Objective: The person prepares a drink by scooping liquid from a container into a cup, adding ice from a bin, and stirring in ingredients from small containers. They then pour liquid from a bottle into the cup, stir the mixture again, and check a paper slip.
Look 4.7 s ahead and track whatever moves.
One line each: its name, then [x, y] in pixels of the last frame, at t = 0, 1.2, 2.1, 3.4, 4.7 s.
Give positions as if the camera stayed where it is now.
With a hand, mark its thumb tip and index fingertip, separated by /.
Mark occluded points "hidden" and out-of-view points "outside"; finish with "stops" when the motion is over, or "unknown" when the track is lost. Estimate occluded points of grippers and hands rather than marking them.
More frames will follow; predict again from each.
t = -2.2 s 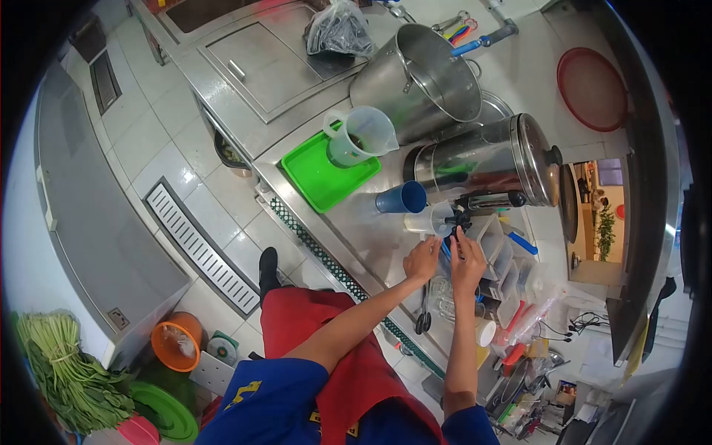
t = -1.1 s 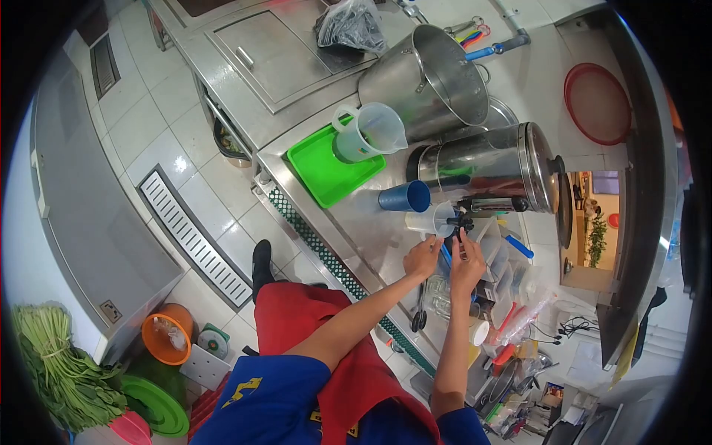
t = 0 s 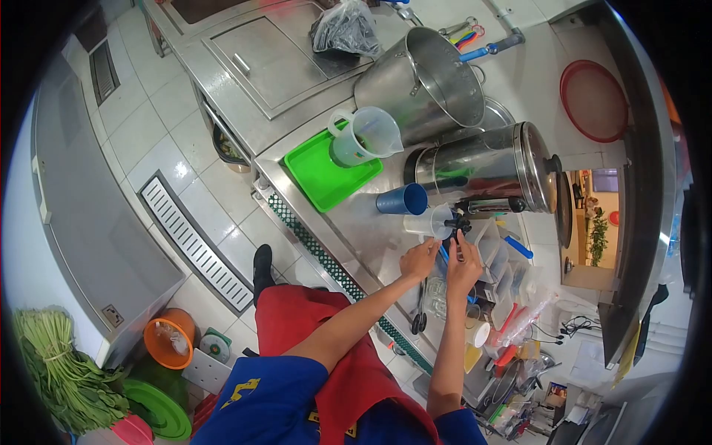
small clear measuring cup: [428, 222] [429, 243] [430, 255] [435, 251] [465, 285]
left hand: [439, 242]/[433, 245] [435, 260]/[423, 257] [428, 260]/[416, 265] [435, 259]/[421, 266] [481, 285]/[466, 281]
right hand: [453, 243]/[460, 230] [520, 265]/[526, 261] [557, 266]/[556, 262] [463, 266]/[467, 259] [544, 280]/[551, 273]

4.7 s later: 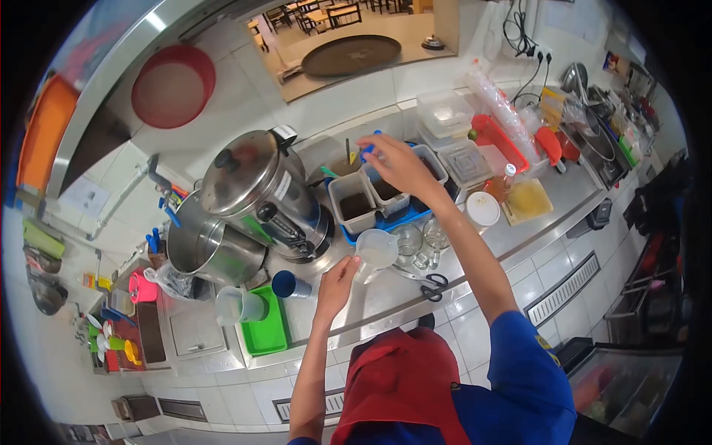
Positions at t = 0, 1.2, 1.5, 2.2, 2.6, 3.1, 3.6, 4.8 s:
small clear measuring cup: [375, 254] [374, 250] [374, 248] [368, 269] [310, 263] stops
steel syrup ladle: hidden hidden hidden hidden hidden [401, 195] [386, 181] [396, 173]
left hand: [356, 258]/[353, 269] [406, 224]/[380, 236] [415, 223]/[391, 229] [354, 274]/[352, 292] [312, 283]/[318, 285] [413, 285]/[398, 274] [415, 253]/[393, 255] [366, 404]/[360, 402]
right hand: [370, 156]/[362, 142] [505, 273]/[504, 270] [504, 278]/[504, 275] [473, 302]/[474, 295] [442, 280]/[441, 273] [404, 200]/[403, 188] [379, 172]/[377, 169] [415, 150]/[412, 150]

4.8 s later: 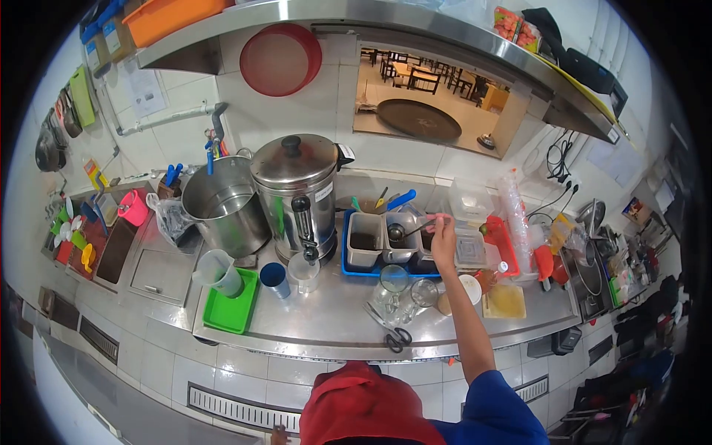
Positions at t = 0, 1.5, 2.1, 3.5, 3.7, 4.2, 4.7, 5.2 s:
glass mug with pale drink: [392, 283] [392, 283] [392, 283] [392, 283] [392, 283] [392, 283] [380, 289] [347, 292]
glass mug for dark drink: [422, 296] [422, 296] [422, 296] [422, 296] [422, 296] [415, 301] [408, 296] [378, 286]
steel ladle with hooked handle: [387, 250] [387, 250] [387, 250] [387, 250] [387, 250] [382, 250] [378, 231] [378, 231]
steel syrup ladle: [414, 229] [416, 270] [403, 290] [413, 229] stops
left hand: [286, 422]/[280, 419] [282, 412]/[285, 414] [285, 425]/[287, 426] [322, 359]/[323, 360] [351, 347]/[349, 340] [421, 313]/[406, 304] [407, 310]/[395, 314] [386, 301]/[375, 303]
right hand: [438, 217]/[435, 216] [445, 264]/[440, 262] [412, 314]/[410, 312] [463, 253]/[464, 250] [465, 291]/[471, 281] [384, 251]/[379, 240] [375, 222]/[377, 225] [381, 219]/[380, 218]

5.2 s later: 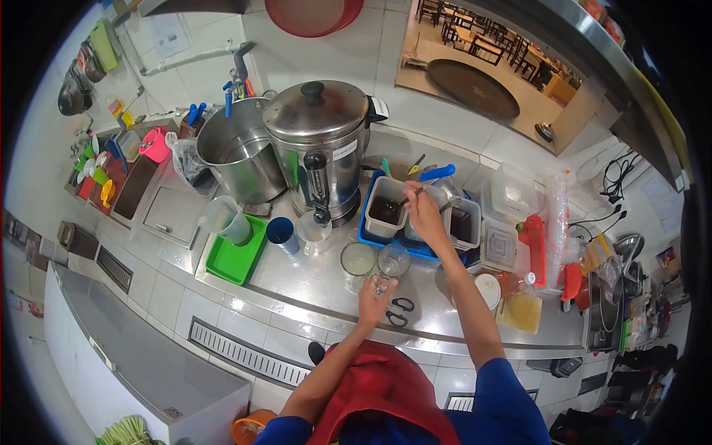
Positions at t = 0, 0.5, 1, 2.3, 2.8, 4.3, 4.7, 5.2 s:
glass mug for dark drink: [392, 264] [391, 265] [442, 375] hidden hidden hidden [300, 377] [349, 410]
steel ladle with hooked handle: [403, 204] [402, 227] [402, 227] [402, 227] [402, 227] [402, 227] [402, 227] [404, 204]
left hand: [395, 283]/[383, 282] [349, 322]/[338, 306] [446, 381]/[453, 359] [372, 372]/[367, 373] [324, 330]/[320, 324] [317, 336]/[311, 334] [290, 367]/[297, 363] [319, 422]/[336, 397]
right hand: [409, 192]/[408, 190] [379, 283]/[397, 251] [429, 388]/[461, 371] [481, 336]/[488, 333] [419, 380]/[423, 375] [405, 385]/[405, 383] [391, 315]/[396, 312] [398, 201]/[395, 199]

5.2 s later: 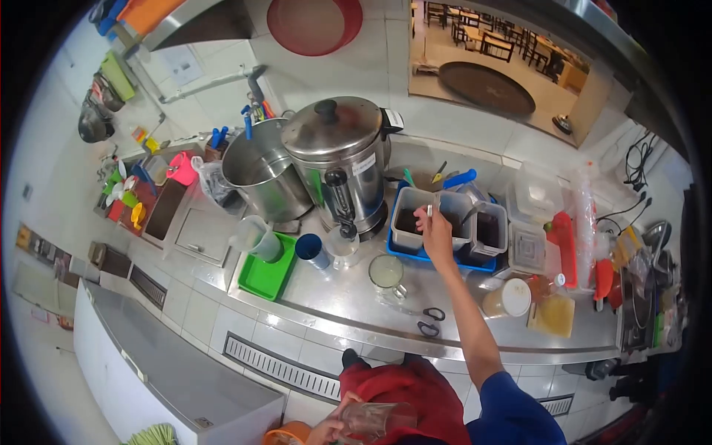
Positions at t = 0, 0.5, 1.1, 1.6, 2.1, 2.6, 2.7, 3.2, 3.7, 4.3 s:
glass mug for dark drink: [376, 421] [352, 353] [383, 246] [413, 214] [407, 203] [376, 231] [366, 237] [390, 320] [449, 305] [452, 283]
steel ladle with hooked handle: [428, 214] [425, 197] [428, 163] [425, 145] [420, 236] [468, 179] [450, 193] [430, 198] [480, 202] [480, 202]
left hand: [345, 432]/[363, 408] [347, 389]/[362, 344] [381, 274]/[365, 232] [412, 244]/[389, 203] [420, 233]/[386, 197] [397, 253]/[361, 221] [393, 261]/[358, 227] [410, 349]/[395, 301] [457, 321]/[451, 292] [442, 312]/[431, 289]
right hand: [421, 211]/[419, 209] [432, 174]/[430, 174] [449, 129]/[444, 131] [443, 117]/[433, 116] [430, 305]/[416, 310] [486, 175]/[476, 175] [456, 181]/[452, 179] [426, 189]/[422, 186] [511, 267]/[513, 261] [501, 301]/[528, 279]

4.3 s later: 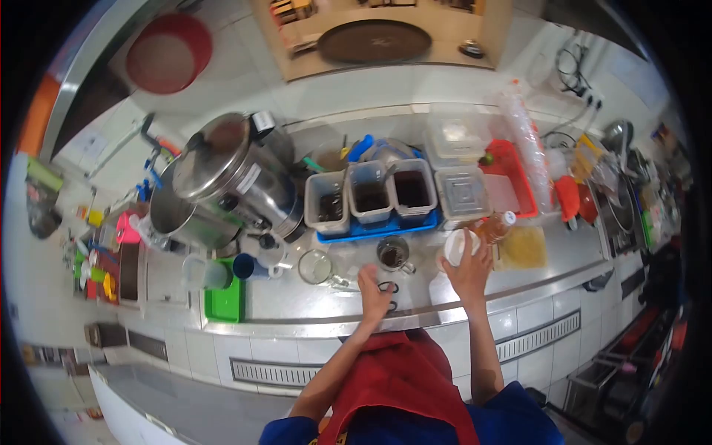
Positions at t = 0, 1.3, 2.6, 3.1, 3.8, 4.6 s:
glass mug with pale drink: [316, 267] [322, 266] [143, 384] [119, 346] [117, 321] [115, 314]
glass mug for dark drink: [393, 254] [366, 264] [169, 378] [140, 350] [133, 331] [131, 325]
steel sliding ice bin lid: [168, 281] [168, 281] [174, 279] [181, 239] stops
metal ice scoop: hidden hidden hidden [170, 288] [202, 282] [186, 284]
left hand: [392, 284]/[372, 266] [376, 279]/[359, 286] [179, 382]/[177, 396] [147, 357]/[143, 363] [138, 340]/[132, 345] [136, 335]/[129, 340]
right hand: [448, 259]/[469, 229] [411, 274]/[408, 276] [163, 303]/[164, 293] [175, 281]/[175, 273] [202, 273]/[202, 266] [188, 278]/[190, 271]

